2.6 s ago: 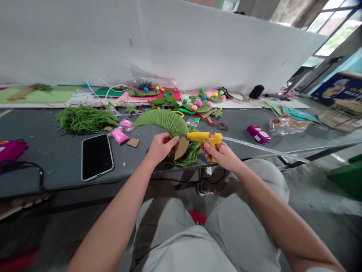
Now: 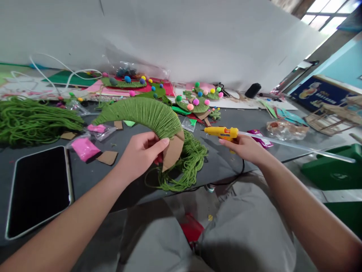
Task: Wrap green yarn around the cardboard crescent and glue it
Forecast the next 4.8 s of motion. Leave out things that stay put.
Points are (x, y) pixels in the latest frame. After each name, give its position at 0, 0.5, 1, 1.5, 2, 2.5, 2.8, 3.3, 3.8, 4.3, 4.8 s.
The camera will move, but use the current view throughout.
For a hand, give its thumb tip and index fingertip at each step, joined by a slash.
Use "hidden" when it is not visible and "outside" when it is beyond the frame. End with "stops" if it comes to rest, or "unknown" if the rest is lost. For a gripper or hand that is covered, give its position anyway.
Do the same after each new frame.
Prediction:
yarn-wrapped cardboard crescent: (152, 115) (133, 105) (138, 129) (144, 141) (145, 143) (143, 143) (143, 143) (141, 142) (140, 145) stops
left hand: (170, 142)/(163, 152) (150, 132)/(141, 143) (161, 156)/(155, 169) (168, 164)/(164, 177) (171, 168)/(165, 182) (170, 168)/(163, 182) (169, 169)/(164, 182) (167, 166)/(163, 178) (168, 167)/(167, 177) stops
right hand: (220, 141)/(221, 141) (216, 143)/(217, 141) (186, 167)/(184, 160) (176, 164)/(186, 167) (178, 165)/(187, 172) (177, 166)/(184, 171) (177, 165)/(185, 172) (182, 159)/(185, 159) (170, 165)/(177, 161) (170, 166)/(179, 163) (172, 162)/(180, 163)

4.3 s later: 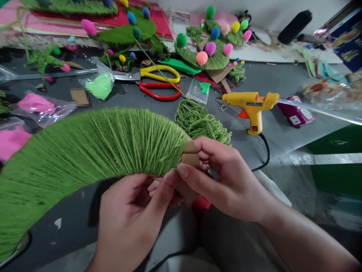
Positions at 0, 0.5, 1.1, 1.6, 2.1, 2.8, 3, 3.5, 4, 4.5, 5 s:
yarn-wrapped cardboard crescent: (113, 142) (114, 142) (116, 143) (117, 142) (118, 142) (117, 142) (118, 141) (117, 142) (114, 141) (114, 138) (159, 134)
loose bundle of green yarn: (204, 126) (204, 126) (204, 126) (204, 126) (204, 126) (204, 126) (204, 126) (204, 126) (204, 126) (204, 126) (212, 129)
left hand: (175, 174)/(174, 194) (174, 174)/(176, 193) (176, 175)/(176, 194) (177, 175)/(176, 194) (176, 175)/(174, 193) (177, 175)/(175, 192) (175, 176)/(174, 190) (176, 174)/(174, 190) (174, 173)/(174, 189) (167, 175)/(166, 183) (202, 185)/(195, 191)
right hand: (179, 180)/(195, 171) (181, 171)/(196, 171) (183, 176)/(198, 173) (182, 179)/(198, 173) (182, 181)/(203, 174) (180, 174)/(194, 171) (184, 168)/(196, 173) (191, 155)/(204, 174) (198, 151)/(198, 162) (248, 143)/(247, 144) (236, 140)/(232, 135)

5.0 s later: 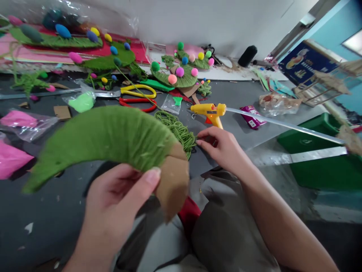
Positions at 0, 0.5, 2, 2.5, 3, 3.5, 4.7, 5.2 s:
yarn-wrapped cardboard crescent: (124, 136) (174, 114) (150, 74) (138, 51) (173, 77) (173, 81) (179, 86) (185, 90)
loose bundle of green yarn: (181, 134) (173, 164) (129, 117) stops
left hand: (161, 174)/(155, 179) (187, 129)/(187, 141) (174, 111)/(166, 122) (169, 125)/(151, 132) (192, 136)/(181, 142) (192, 134)/(182, 144) (191, 130)/(178, 138) (195, 125)/(183, 134)
right hand: (201, 142)/(199, 138) (205, 149)/(205, 149) unknown

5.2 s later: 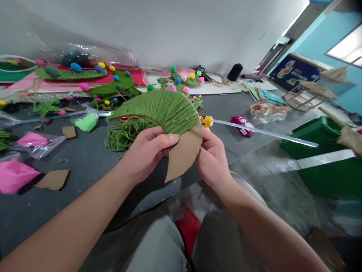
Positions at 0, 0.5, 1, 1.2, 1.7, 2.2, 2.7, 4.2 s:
yarn-wrapped cardboard crescent: (169, 110) (166, 108) (166, 112) (166, 126) (169, 151) (169, 152) (165, 144) (163, 141)
left hand: (179, 138)/(170, 146) (182, 135)/(174, 146) (186, 141)/(179, 151) (182, 182)/(175, 190) (180, 164)/(180, 143) (182, 160)/(179, 145) (182, 151)/(176, 138) (172, 146)/(166, 136)
right hand: (184, 139)/(186, 140) (183, 140)/(182, 136) (197, 128)/(195, 135) (193, 135)/(193, 141) (179, 152)/(185, 157) (183, 146)/(185, 155) (181, 153)/(182, 152) (185, 159)/(182, 161)

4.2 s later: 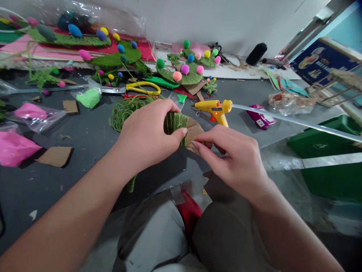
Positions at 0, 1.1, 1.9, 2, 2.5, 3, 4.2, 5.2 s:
yarn-wrapped cardboard crescent: (174, 123) (184, 141) (165, 111) (164, 106) (165, 112) (171, 118) (182, 133) (83, 44)
loose bundle of green yarn: (126, 111) (126, 111) (126, 111) (126, 111) (126, 111) (126, 111) (126, 111) (181, 137)
left hand: (184, 130)/(177, 119) (197, 150)/(197, 135) (181, 115)/(173, 105) (177, 112)/(168, 103) (175, 117)/(167, 105) (179, 123)/(175, 113) (196, 140)/(195, 127) (105, 51)/(85, 37)
right hand: (200, 146)/(196, 147) (204, 134)/(204, 137) (186, 143)/(183, 148) (185, 145)/(179, 149) (187, 158)/(177, 151) (203, 148)/(193, 143) (202, 125)/(204, 130) (193, 143)/(195, 143)

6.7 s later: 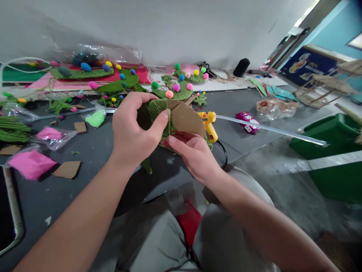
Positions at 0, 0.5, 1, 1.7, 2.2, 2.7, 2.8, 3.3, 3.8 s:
yarn-wrapped cardboard crescent: (155, 110) (164, 134) (175, 151) (158, 126) (172, 139) (178, 146) (179, 145) (176, 136) (160, 126)
left hand: (167, 112)/(158, 103) (173, 140)/(171, 130) (184, 159)/(186, 148) (167, 129)/(161, 121) (180, 142)/(176, 135) (185, 149)/(187, 143) (189, 150)/(189, 143) (190, 139)/(183, 133) (169, 127)/(163, 121)
right hand: (168, 140)/(169, 136) (209, 131)/(208, 137) (204, 125)/(204, 131) (181, 160)/(174, 162) (187, 148)/(183, 149) (192, 143)/(195, 146) (192, 144)/(196, 145) (189, 142)/(191, 148) (181, 158)/(176, 159)

